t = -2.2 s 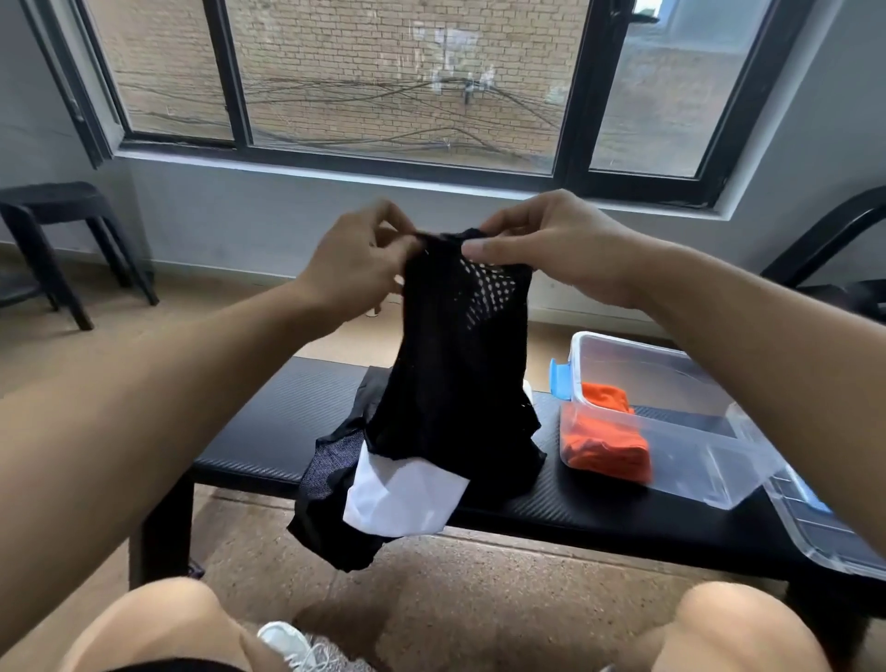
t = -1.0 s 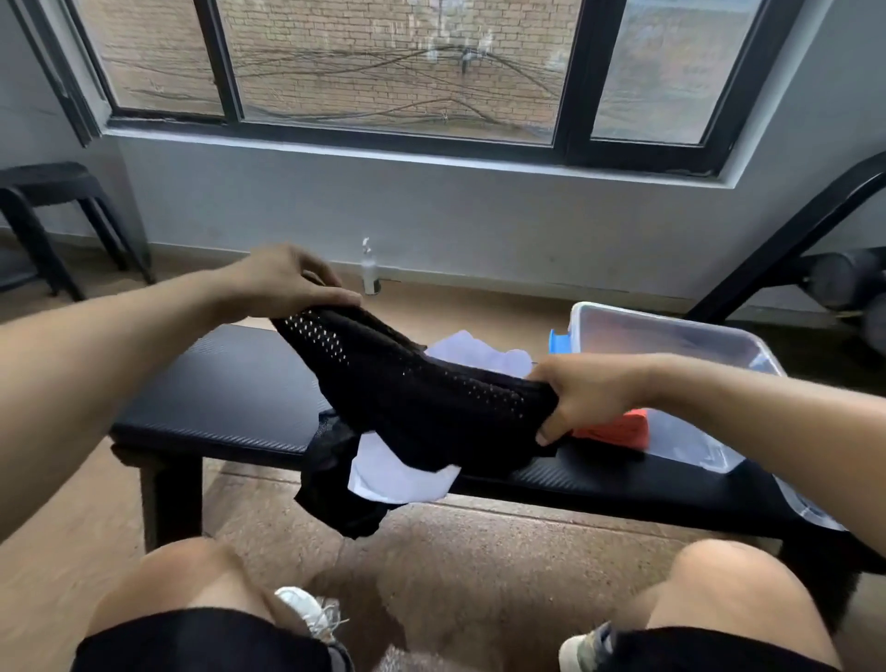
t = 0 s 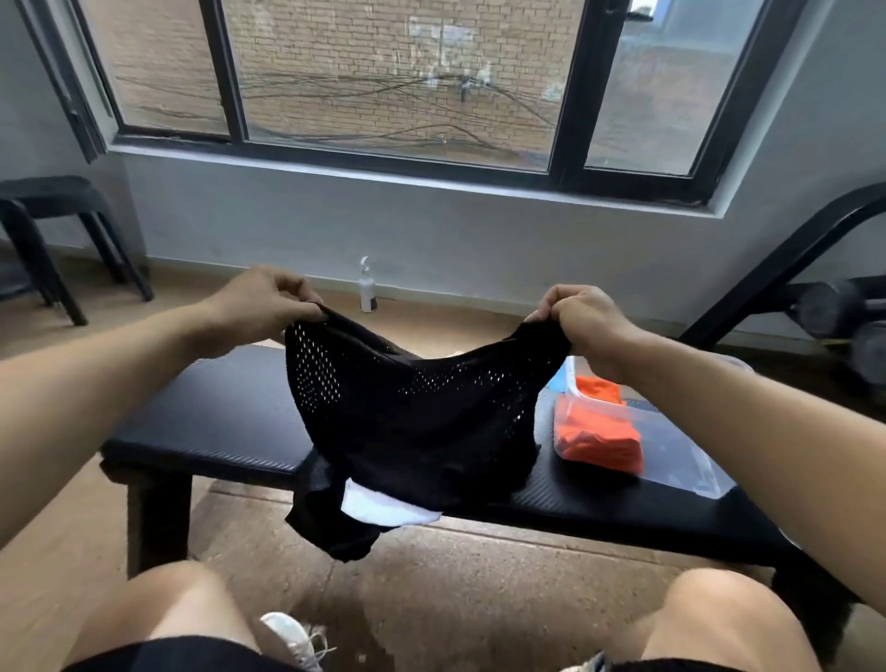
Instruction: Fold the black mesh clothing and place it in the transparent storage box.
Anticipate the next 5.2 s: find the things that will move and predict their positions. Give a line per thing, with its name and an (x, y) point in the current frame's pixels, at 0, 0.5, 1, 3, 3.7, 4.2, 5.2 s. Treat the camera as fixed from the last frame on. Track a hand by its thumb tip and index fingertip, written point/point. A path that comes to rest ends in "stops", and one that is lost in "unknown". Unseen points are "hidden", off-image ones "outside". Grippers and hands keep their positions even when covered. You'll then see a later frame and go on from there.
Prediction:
black mesh shirt: (422, 418) (425, 429) (443, 416) (444, 374) (452, 199) (431, 426) (439, 393)
left hand: (319, 315)/(313, 320) (350, 328)/(338, 341) (373, 317)/(346, 328) (383, 259)/(355, 265) (333, 98)/(335, 94) (317, 439)/(332, 425) (370, 303)/(365, 278)
right hand: (571, 329)/(540, 324) (518, 347)/(541, 331) (565, 326)/(551, 311) (539, 291)/(546, 292) (555, 112)/(559, 110) (534, 486)/(530, 485) (512, 312)/(515, 292)

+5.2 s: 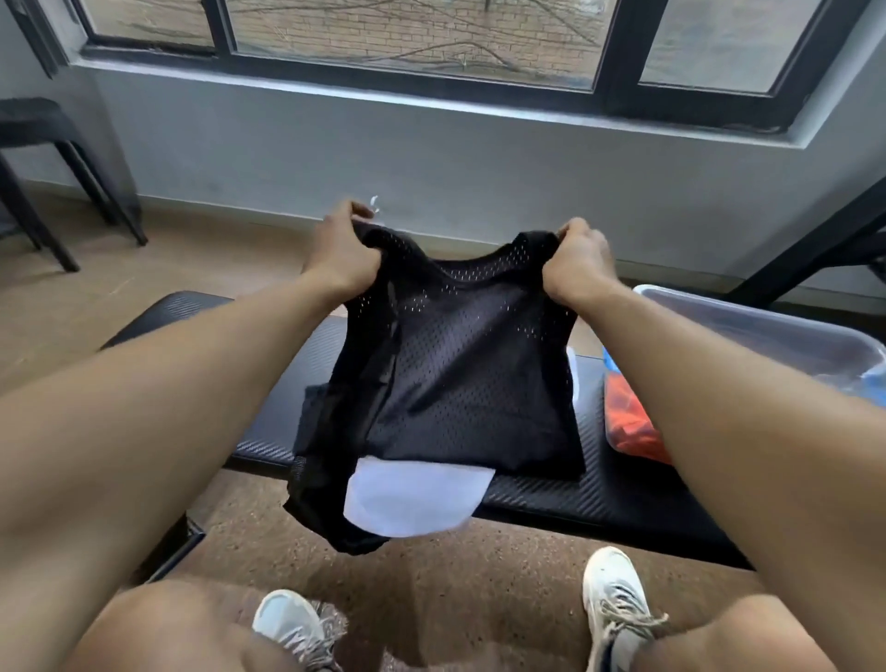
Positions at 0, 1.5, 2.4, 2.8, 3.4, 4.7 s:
black mesh shirt: (464, 367) (450, 366) (450, 422) (448, 394) (444, 379) (401, 432)
left hand: (376, 252)/(370, 217) (338, 361)/(340, 369) (353, 423)/(328, 432) (370, 326)/(373, 331) (401, 309)/(388, 286) (317, 402)/(304, 383)
right hand: (563, 266)/(565, 238) (549, 398)/(525, 396) (555, 456)/(559, 474) (570, 352)/(550, 342) (530, 355)/(510, 314) (510, 441)/(464, 438)

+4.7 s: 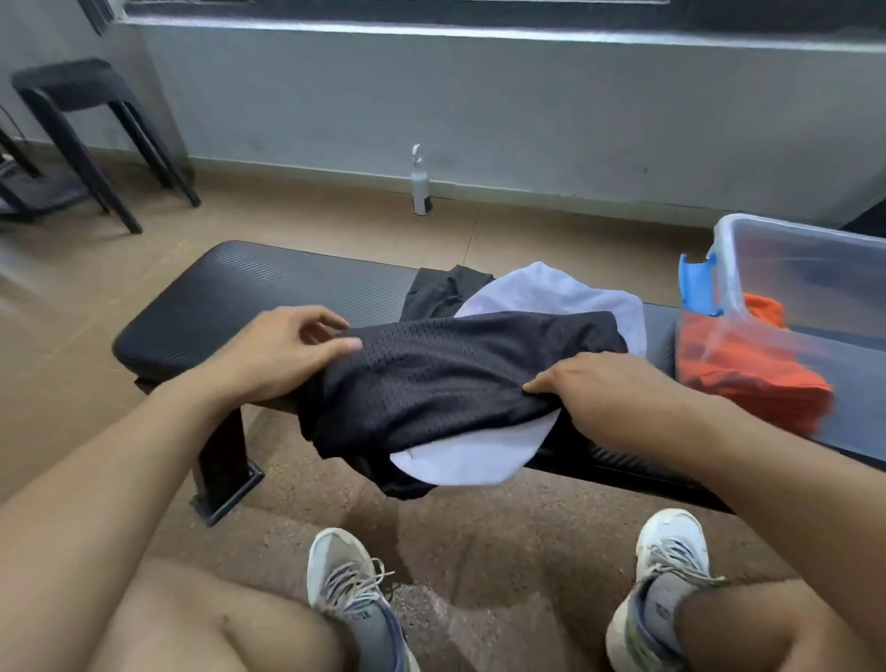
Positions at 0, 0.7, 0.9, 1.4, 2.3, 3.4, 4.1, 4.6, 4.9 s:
black mesh shirt: (450, 377) (461, 388) (459, 374) (463, 379) (466, 362) (421, 374) (422, 376) (492, 350) (510, 364)
left hand: (364, 343)/(351, 326) (347, 337)/(334, 338) (333, 289)/(339, 274) (350, 324)/(331, 338) (368, 281)/(354, 282) (387, 318)/(361, 303) (363, 350)/(342, 314) (388, 291)/(393, 252) (464, 343)/(468, 311)
right hand: (567, 389)/(516, 385) (546, 349)/(558, 330) (544, 336)/(568, 329) (553, 358)/(568, 336) (593, 298)/(578, 271) (435, 300)/(426, 268) (456, 359)/(486, 306) (535, 293)/(532, 235) (566, 321)/(542, 262)

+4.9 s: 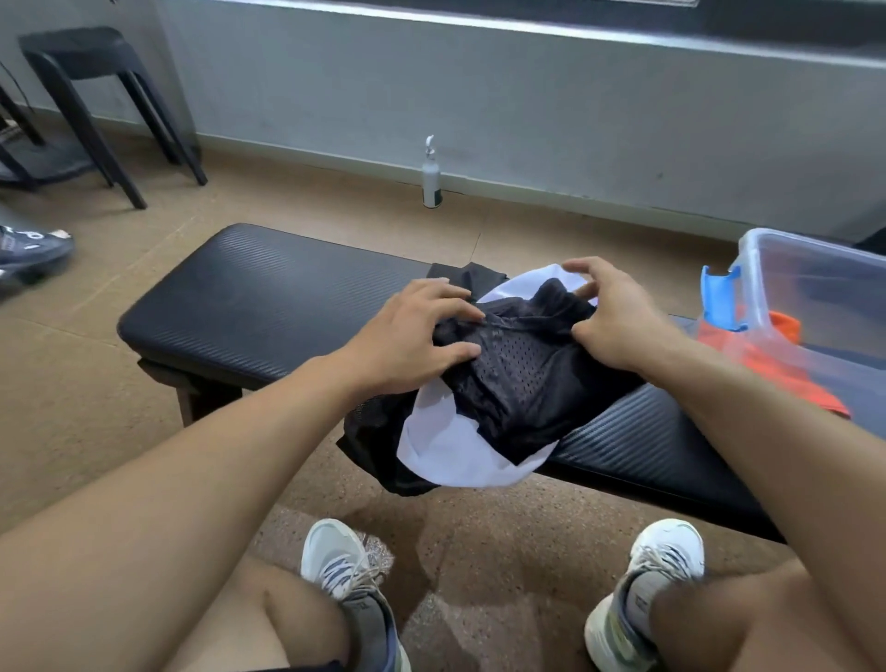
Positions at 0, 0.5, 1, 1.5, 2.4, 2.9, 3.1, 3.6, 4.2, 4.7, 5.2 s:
black mesh shirt: (523, 367) (487, 377) (487, 376) (463, 385) (507, 365) (532, 324) (580, 331) outside (864, 278) (805, 321) (793, 328)
left hand: (479, 344)/(483, 311) (449, 294)/(457, 293) (490, 306)/(468, 309) (404, 340)/(395, 336) (491, 358)/(497, 345) (522, 322)/(518, 326) (540, 275)/(509, 228) (853, 267)/(820, 177) (860, 383)/(805, 222) (832, 375)/(780, 240) (824, 382)/(767, 244)
right hand: (583, 327)/(561, 265) (497, 369)/(479, 304) (475, 438)/(488, 361) (479, 386)/(496, 347) (531, 336)/(544, 295) (550, 299)/(549, 282) (582, 287)/(605, 260) outside (880, 256)/(864, 246) (808, 310)/(831, 318) (762, 371)/(747, 299)

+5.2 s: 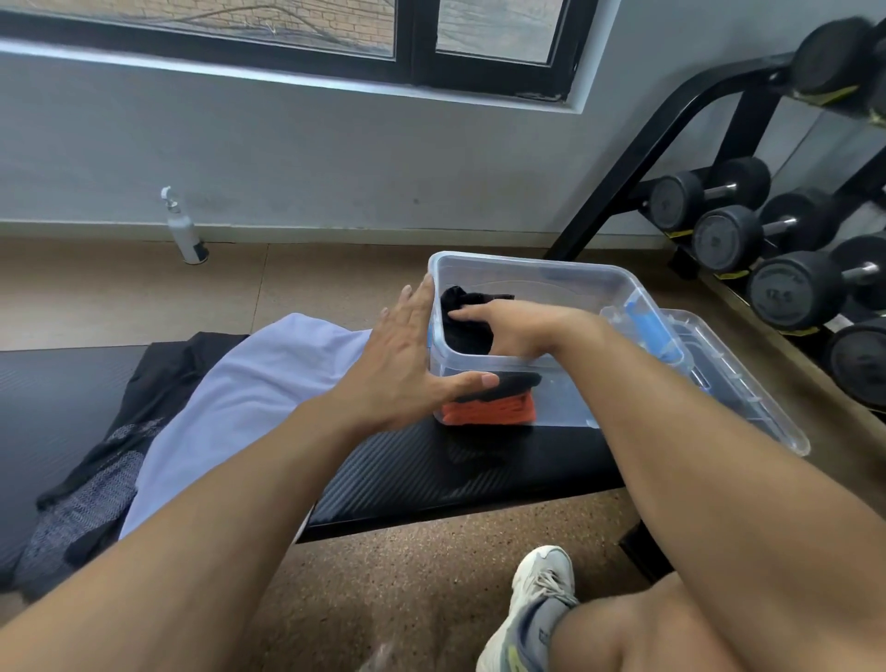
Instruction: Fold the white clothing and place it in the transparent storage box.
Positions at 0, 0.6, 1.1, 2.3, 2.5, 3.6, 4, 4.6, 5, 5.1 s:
black mesh shirt: (473, 333) (427, 352) stops
white NASA shirt: (256, 395) (259, 453) (225, 446) (202, 463) (197, 480) (189, 483) (172, 449) (196, 499) (211, 491) (211, 491)
left hand: (490, 376)/(432, 270) (250, 407)/(220, 368) (173, 384)/(164, 396) (144, 373)/(123, 337) (230, 405)/(219, 373) (185, 379)/(160, 416) outside (222, 379)/(190, 384) (168, 361)/(146, 370) (146, 361)/(127, 368)
right hand: (471, 371)/(453, 311) (322, 365)/(301, 352) (301, 412)/(316, 398) (249, 337)/(260, 355) (218, 359)/(224, 370) (234, 422)/(234, 403) (283, 376)/(300, 386) (222, 393)/(191, 365) (233, 479)/(251, 397) (302, 505)/(327, 452)

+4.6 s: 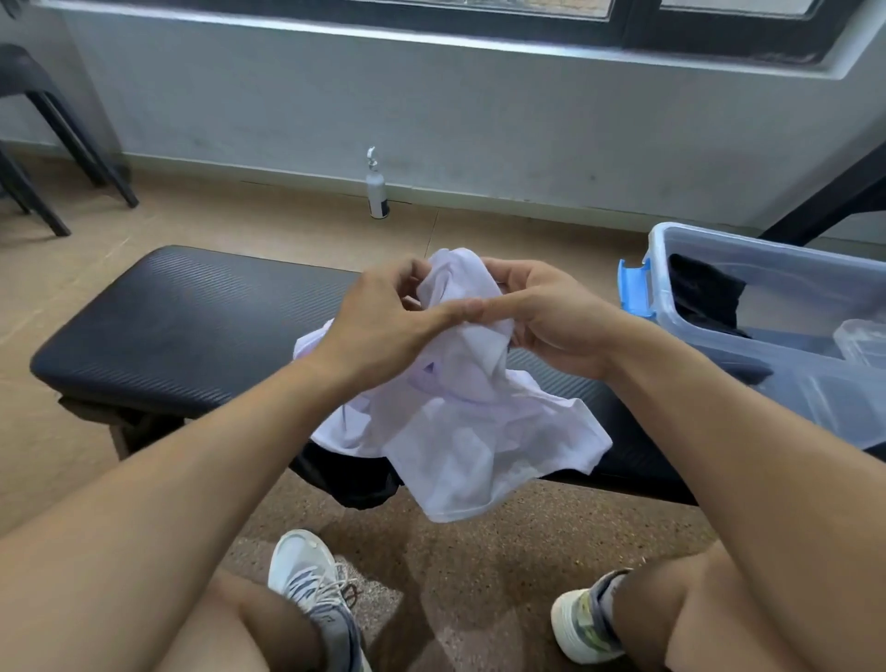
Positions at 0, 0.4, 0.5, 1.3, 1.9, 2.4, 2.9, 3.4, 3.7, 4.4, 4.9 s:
white NASA shirt: (450, 395) (444, 395) (439, 396) (426, 390) (432, 398) (425, 381) (384, 368) (370, 374) (350, 412) (363, 414) (393, 438)
left hand: (480, 301)/(443, 303) (421, 282)/(403, 286) (402, 279)/(387, 283) (415, 297)/(396, 282) (453, 315)/(444, 312) (423, 262)/(408, 278) (297, 221)/(292, 235) (215, 221)/(218, 240) (111, 208)/(128, 225) (199, 304)/(195, 309) (228, 274)/(219, 289)
right hand: (467, 315)/(442, 288) (461, 391)/(472, 328) (500, 433)/(518, 395) (499, 354)/(463, 311) (446, 345)/(463, 348) (441, 372)/(474, 337) (446, 388)/(442, 347) (496, 302)/(492, 309) (517, 384)/(536, 377) (490, 329)/(550, 317) (530, 267)/(559, 261)

